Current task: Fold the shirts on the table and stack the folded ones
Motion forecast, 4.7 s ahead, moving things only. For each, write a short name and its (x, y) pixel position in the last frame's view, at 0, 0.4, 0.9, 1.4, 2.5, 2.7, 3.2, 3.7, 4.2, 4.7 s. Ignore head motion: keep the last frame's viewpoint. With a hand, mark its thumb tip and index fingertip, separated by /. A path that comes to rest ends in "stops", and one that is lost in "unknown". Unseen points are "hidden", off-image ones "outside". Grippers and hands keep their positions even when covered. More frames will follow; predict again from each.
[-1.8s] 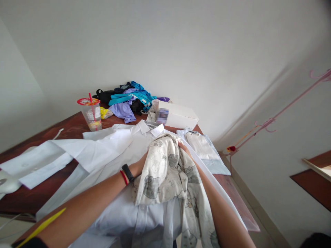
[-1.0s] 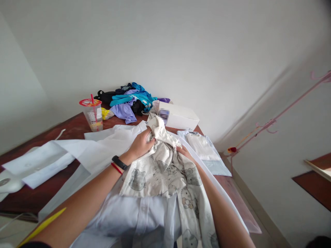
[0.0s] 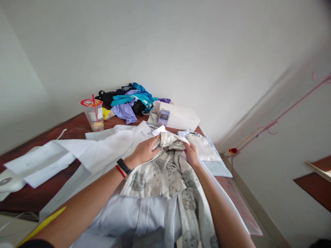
left hand: (158, 149)/(162, 135) (156, 143)/(155, 134) (163, 155)/(157, 141) (150, 127)/(157, 137) (152, 130)/(159, 138) (153, 130)/(159, 137) (157, 151)/(162, 143) (155, 143)/(158, 139) (157, 135)/(158, 139) (155, 132)/(156, 136)
right hand: (183, 142)/(180, 143) (192, 140)/(188, 138) (200, 138)/(195, 138) (196, 138)/(192, 140) (177, 152)/(178, 150) (183, 144)/(186, 145) (183, 142)/(187, 143) (182, 142)/(186, 143) (186, 140)/(186, 144) (179, 145)/(180, 143)

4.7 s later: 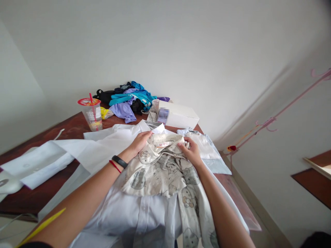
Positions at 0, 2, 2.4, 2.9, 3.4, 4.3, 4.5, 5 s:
cream shirt with gray cartoon cat print: (167, 175) (147, 185) (148, 189) (149, 185) (131, 183) (135, 191) stops
left hand: (154, 130)/(156, 135) (113, 148)/(116, 143) (120, 158)/(132, 149) (122, 181)/(121, 184) unknown
right hand: (179, 143)/(179, 141) (187, 139)/(186, 139) (172, 151)/(177, 143) (182, 135)/(181, 128) (167, 142)/(168, 135) (132, 169)/(137, 164) (139, 158)/(147, 166) (183, 143)/(176, 154)

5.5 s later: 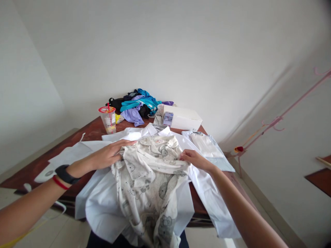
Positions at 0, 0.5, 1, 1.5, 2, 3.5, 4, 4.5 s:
cream shirt with gray cartoon cat print: (153, 183) (149, 185) (155, 183) (158, 188) (153, 192) (152, 178) (154, 182) (153, 183)
left hand: (123, 153)/(136, 142) (124, 156)/(124, 159) unknown
right hand: (180, 153)/(182, 160) (158, 168)/(160, 171) (229, 156)/(226, 168) (222, 163)/(224, 171) (180, 150)/(180, 148) (176, 146)/(175, 143) (192, 202)/(202, 213) (190, 203)/(195, 205)

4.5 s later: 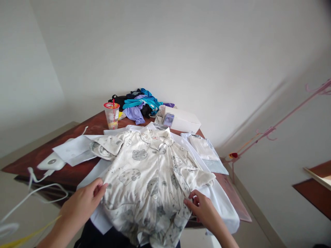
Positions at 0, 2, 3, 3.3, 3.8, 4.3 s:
left hand: (107, 185)/(98, 193) (95, 177)/(96, 166) (159, 147)/(158, 150) stops

